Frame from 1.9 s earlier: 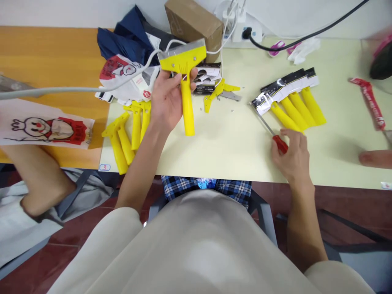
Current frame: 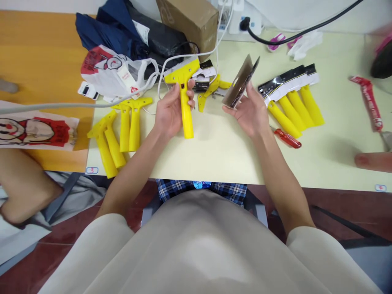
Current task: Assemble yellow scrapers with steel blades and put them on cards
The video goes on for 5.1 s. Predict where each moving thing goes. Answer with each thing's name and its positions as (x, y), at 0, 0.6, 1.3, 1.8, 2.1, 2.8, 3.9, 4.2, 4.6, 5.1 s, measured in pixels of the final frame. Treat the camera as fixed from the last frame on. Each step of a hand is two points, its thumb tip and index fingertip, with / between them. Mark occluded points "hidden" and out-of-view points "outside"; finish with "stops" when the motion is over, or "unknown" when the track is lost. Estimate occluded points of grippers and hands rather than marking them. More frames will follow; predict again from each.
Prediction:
yellow scraper with steel blade: (184, 94) (181, 89) (186, 92) (191, 95) (193, 97) (198, 98) (199, 102) (207, 111) (213, 114) (210, 110)
black and white packaging card: (241, 82) (222, 105) (208, 114) (202, 123) (203, 125) (206, 120) (206, 118) (208, 119) (213, 114) (210, 102)
left hand: (178, 84)/(182, 80) (172, 79)/(176, 62) (179, 83)/(178, 70) (185, 86)/(189, 82) (192, 89)/(183, 74) (185, 87)/(183, 70) (186, 100)/(186, 73) (184, 91)/(194, 78) (194, 79)/(200, 67) (198, 108)/(196, 81)
right hand: (246, 83)/(238, 89) (211, 111)/(217, 102) (211, 108)/(200, 105) (200, 124)/(201, 121) (200, 124)/(205, 120) (202, 124)/(204, 121) (202, 123)/(211, 113) (202, 120)/(213, 113) (206, 111)/(219, 107) (207, 113)/(206, 117)

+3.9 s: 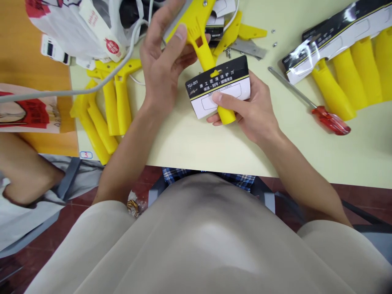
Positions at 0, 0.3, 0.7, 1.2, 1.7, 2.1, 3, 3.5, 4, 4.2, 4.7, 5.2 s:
yellow scraper with steel blade: (208, 60) (219, 75) (231, 81) (227, 70) (253, 64) (235, 67) outside (345, 71) (331, 79) stops
red-handled screwdriver: (313, 107) (313, 107) (313, 107) (313, 107) (313, 107) (313, 107) (313, 107) (313, 107) (313, 107) (313, 107) (305, 120) (318, 124)
black and white packaging card: (219, 87) (221, 88) (232, 79) (227, 55) (256, 31) (237, 30) outside (364, 31) (332, 53) stops
black and white packaging card: hidden hidden hidden hidden hidden hidden outside outside outside (182, 4) (189, 4) (212, 102)
left hand: (186, 58)/(186, 4) (181, 37)/(200, 13) outside (205, 69)/(203, 11) unknown
right hand: (211, 97)/(224, 81) (212, 92)/(228, 80) (218, 75)/(240, 69) (221, 78)/(217, 86) (241, 53)/(243, 81) (229, 64)/(227, 78) outside/(378, 17) (328, 64)/(353, 56) (293, 120)/(303, 110) (297, 125)/(297, 120) (303, 124)/(306, 124) (318, 145)/(330, 133)

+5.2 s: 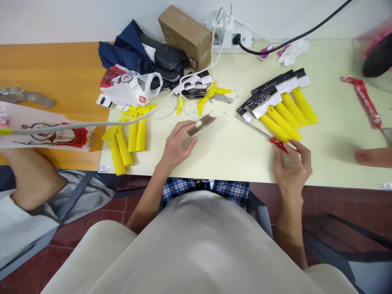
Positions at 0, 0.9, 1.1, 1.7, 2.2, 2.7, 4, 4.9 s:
black and white packaging card: (200, 126) (207, 134) (207, 134) (207, 134) (183, 131) (164, 127) stops
yellow scraper handle without blade: (142, 127) (142, 124) (141, 127) (232, 157) (231, 108) (226, 115) (227, 115) (223, 123)
small yellow clamp plate: (206, 97) (206, 97) (206, 97) (206, 97) (206, 97) (206, 97) (212, 86) (199, 103)
left hand: (199, 138)/(199, 125) (147, 136)/(148, 123) (147, 144)/(149, 130) (224, 175)/(228, 154) (184, 145)/(190, 134) (211, 113)/(217, 107) (206, 97)/(206, 87) (212, 104)/(214, 98)
right hand: (277, 153)/(282, 144) (278, 152)/(285, 144) (277, 152)/(284, 144) (238, 162)/(251, 135) (226, 82)/(230, 98) (233, 88)/(224, 106) (220, 100)/(223, 102) (211, 106)/(215, 111)

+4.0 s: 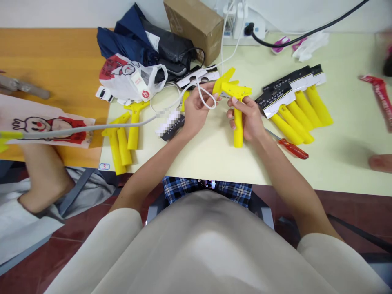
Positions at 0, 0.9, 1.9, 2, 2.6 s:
yellow scraper handle without blade: (238, 114) (231, 124) (242, 114) (246, 111) (246, 114)
small yellow clamp plate: (223, 81) (207, 100) (207, 102) (207, 102) hidden
left hand: (216, 93)/(215, 82) (222, 102)/(224, 95) (201, 82)/(214, 84) (204, 85)/(214, 86) (217, 108)/(218, 108)
right hand: (232, 98)/(233, 99) (222, 104)/(224, 109) (252, 82)/(241, 104) (263, 76)/(245, 101) (255, 79)/(246, 100)

